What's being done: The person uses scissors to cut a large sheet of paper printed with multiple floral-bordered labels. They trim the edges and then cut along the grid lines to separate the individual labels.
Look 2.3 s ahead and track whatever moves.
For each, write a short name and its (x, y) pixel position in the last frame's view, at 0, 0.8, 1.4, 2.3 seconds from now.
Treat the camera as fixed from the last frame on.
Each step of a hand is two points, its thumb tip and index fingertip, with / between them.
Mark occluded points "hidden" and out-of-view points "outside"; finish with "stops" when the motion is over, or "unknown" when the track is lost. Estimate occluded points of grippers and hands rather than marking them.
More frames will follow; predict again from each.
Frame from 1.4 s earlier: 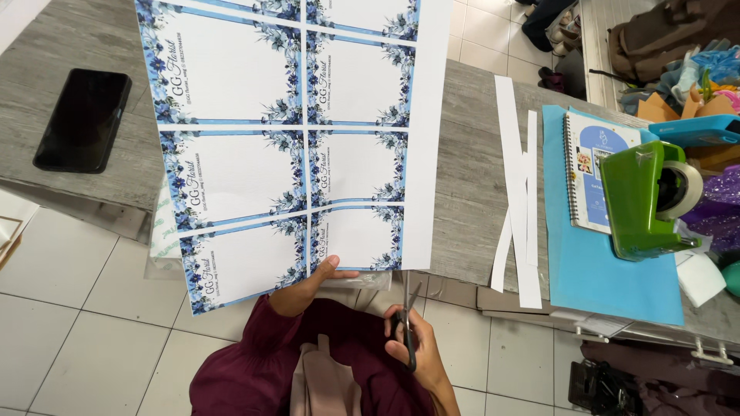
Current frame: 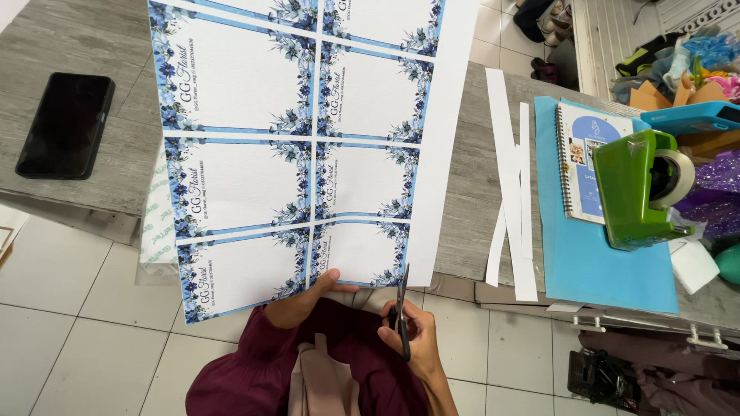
left hand: (337, 276)/(360, 297) (332, 281)/(353, 281) (341, 279)/(358, 295) (339, 283)/(355, 302)

